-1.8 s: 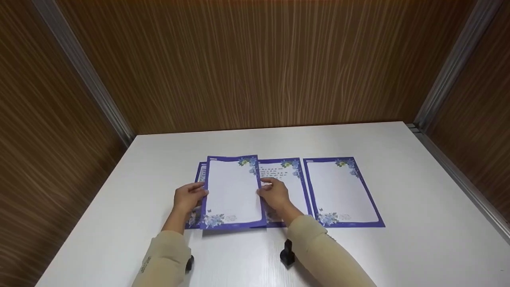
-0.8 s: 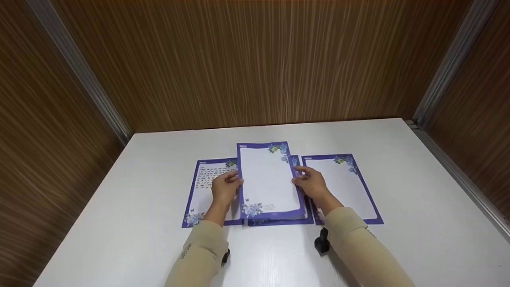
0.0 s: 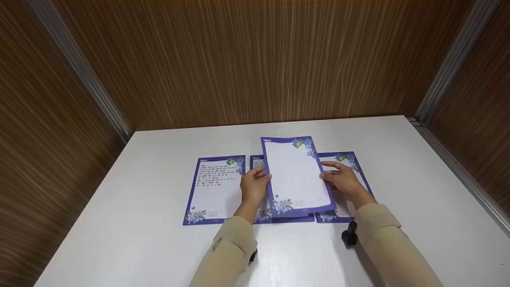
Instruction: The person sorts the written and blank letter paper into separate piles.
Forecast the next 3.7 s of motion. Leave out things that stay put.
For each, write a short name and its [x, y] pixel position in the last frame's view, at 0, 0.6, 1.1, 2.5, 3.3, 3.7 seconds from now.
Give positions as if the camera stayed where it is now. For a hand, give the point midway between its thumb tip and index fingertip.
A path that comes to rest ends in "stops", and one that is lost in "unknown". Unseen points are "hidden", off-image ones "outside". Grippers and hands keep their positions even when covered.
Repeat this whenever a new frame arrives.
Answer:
blank letter paper with purple floral border: [296, 175] [315, 176] [325, 178] [340, 184] stops
left hand: [272, 169] [292, 170] [301, 171] [317, 185] [316, 184] [309, 177]
right hand: [325, 167] [344, 169] [355, 171] [371, 178] [374, 178] [376, 165]

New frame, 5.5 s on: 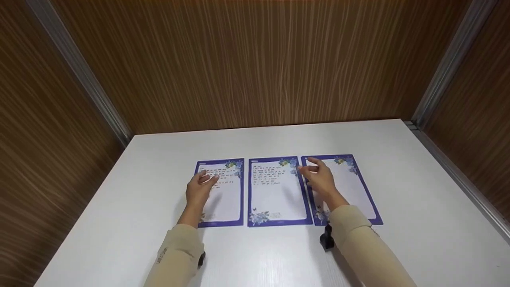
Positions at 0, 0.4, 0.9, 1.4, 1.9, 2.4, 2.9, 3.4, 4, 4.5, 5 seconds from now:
handwritten letter paper with purple floral border: [216, 191] [216, 191] [216, 191] [216, 191] [216, 191] [216, 191] [217, 192] [226, 191] [243, 188] [255, 186] [265, 184]
left hand: [216, 172] [204, 174] [193, 179] [189, 183] [192, 186] [192, 185] [194, 185] [204, 186] [221, 184] [233, 181] [243, 181]
right hand: [308, 161] [291, 163] [269, 170] [255, 177] [248, 186] [246, 186] [250, 183] [257, 184] [273, 181] [285, 179] [294, 178]

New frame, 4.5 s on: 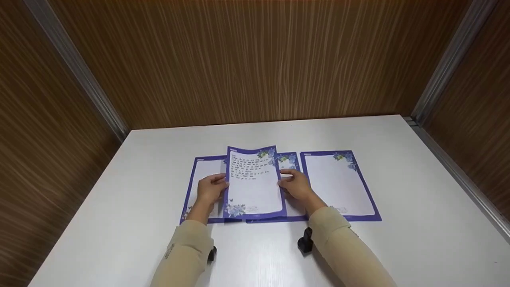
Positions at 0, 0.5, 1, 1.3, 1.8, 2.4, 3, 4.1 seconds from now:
handwritten letter paper with purple floral border: [253, 182] [263, 180] [271, 180] [273, 182] [275, 185] stops
left hand: [232, 177] [241, 177] [247, 178] [250, 179] [250, 180] [245, 176] [217, 172] [190, 178]
right hand: [284, 175] [293, 174] [301, 174] [304, 176] [307, 178] [307, 171] [291, 166] [254, 177]

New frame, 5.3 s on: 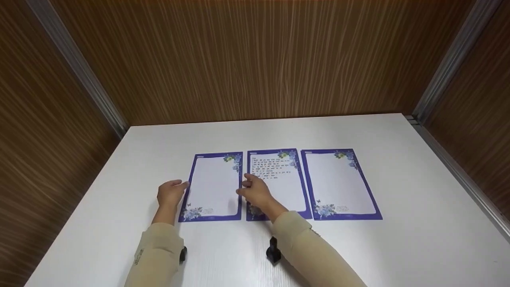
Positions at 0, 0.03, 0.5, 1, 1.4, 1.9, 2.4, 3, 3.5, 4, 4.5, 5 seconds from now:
left hand: [188, 181] [189, 181] [189, 180] [191, 183] [194, 190] [196, 194] [196, 194] [196, 197] [195, 195] [190, 190] [188, 186] [187, 184]
right hand: [245, 180] [245, 180] [245, 180] [242, 182] [238, 191] [238, 193] [237, 195] [237, 196] [237, 194] [241, 190] stops

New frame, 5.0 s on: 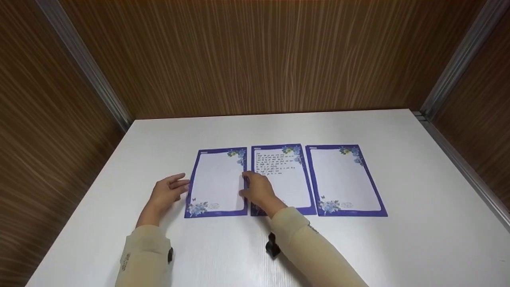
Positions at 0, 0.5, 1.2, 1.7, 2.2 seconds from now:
blank letter paper with purple floral border: [218, 180] [216, 181] [221, 182] [236, 172] [258, 168]
left hand: [191, 179] [190, 178] [198, 179] [213, 170] [234, 166]
right hand: [246, 181] [247, 175] [252, 169] [267, 162] [289, 159]

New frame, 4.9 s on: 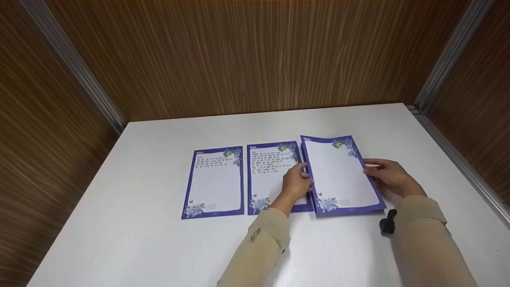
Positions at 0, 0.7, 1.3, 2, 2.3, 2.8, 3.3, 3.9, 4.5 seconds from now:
left hand: [314, 170] [315, 173] [314, 172] [298, 161] [285, 159] [257, 157] [232, 158] [211, 162] [201, 174]
right hand: [367, 164] [370, 165] [374, 166] [373, 148] [366, 146] [342, 145] [316, 148] [281, 153] [252, 167]

